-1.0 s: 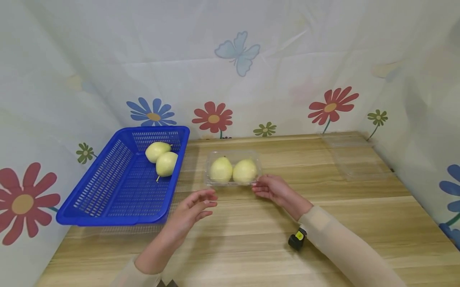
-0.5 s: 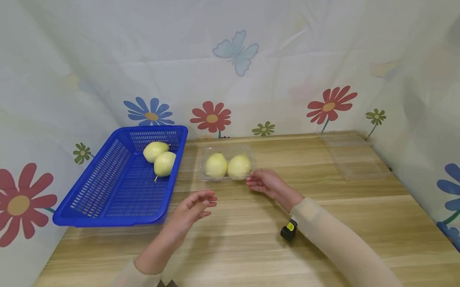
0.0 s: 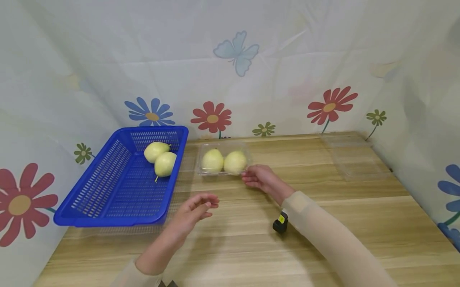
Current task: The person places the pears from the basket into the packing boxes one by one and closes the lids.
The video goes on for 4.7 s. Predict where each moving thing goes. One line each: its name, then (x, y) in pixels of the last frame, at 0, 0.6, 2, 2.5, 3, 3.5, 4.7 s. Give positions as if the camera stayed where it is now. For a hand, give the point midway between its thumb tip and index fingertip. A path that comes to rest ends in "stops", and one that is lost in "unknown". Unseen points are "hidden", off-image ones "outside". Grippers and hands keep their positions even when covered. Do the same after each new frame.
closed clear plastic box with two pears: (224, 160) (217, 155) (209, 148) stops
left hand: (211, 198) (212, 201) (215, 206) (215, 208) (218, 209) (218, 209) (214, 210)
right hand: (240, 170) (233, 164) (223, 157) (223, 157) (227, 158) (240, 157) (306, 186)

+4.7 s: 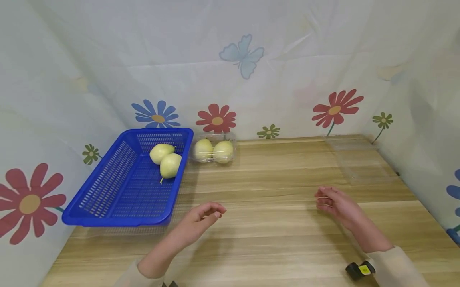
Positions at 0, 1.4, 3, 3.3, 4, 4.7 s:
open clear plastic clamshell box: (359, 159) (359, 159) hidden hidden (324, 176) (277, 182)

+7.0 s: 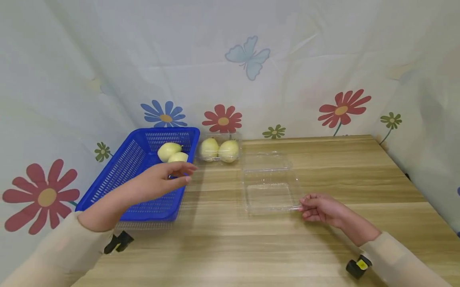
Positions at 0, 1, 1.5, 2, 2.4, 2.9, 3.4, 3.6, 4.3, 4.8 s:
left hand: (192, 174) (175, 142) (174, 148) (177, 153) (177, 154) (177, 156) (179, 160) stops

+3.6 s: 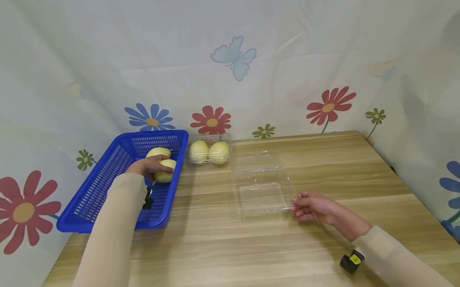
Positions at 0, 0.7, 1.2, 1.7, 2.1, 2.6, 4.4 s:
yellow pear with long stem: (165, 171) (164, 170) (163, 170) (161, 164) (159, 153) (157, 146) (172, 121)
left hand: (168, 165) (168, 164) (167, 166) (165, 160) (160, 147) (155, 137) (169, 112)

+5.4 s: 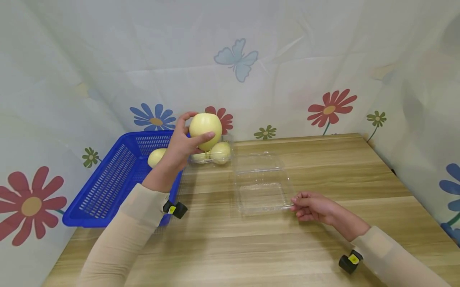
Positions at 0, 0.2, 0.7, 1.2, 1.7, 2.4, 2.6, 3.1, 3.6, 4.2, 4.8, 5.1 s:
yellow pear with long stem: (206, 131) (213, 134) (232, 141) (242, 150) (251, 159) (261, 172) (264, 176) (269, 182) (274, 187) stops
left hand: (201, 124) (207, 127) (226, 134) (237, 142) (245, 151) (256, 164) (260, 167) (266, 175) (269, 180) (267, 182) (265, 181) (262, 179)

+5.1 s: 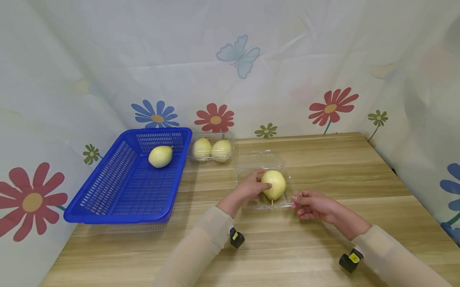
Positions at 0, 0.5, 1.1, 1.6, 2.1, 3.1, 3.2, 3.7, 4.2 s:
left hand: (263, 177) (257, 175) (251, 167) (239, 161) (223, 154) (188, 135) (184, 133) (171, 131) (158, 133)

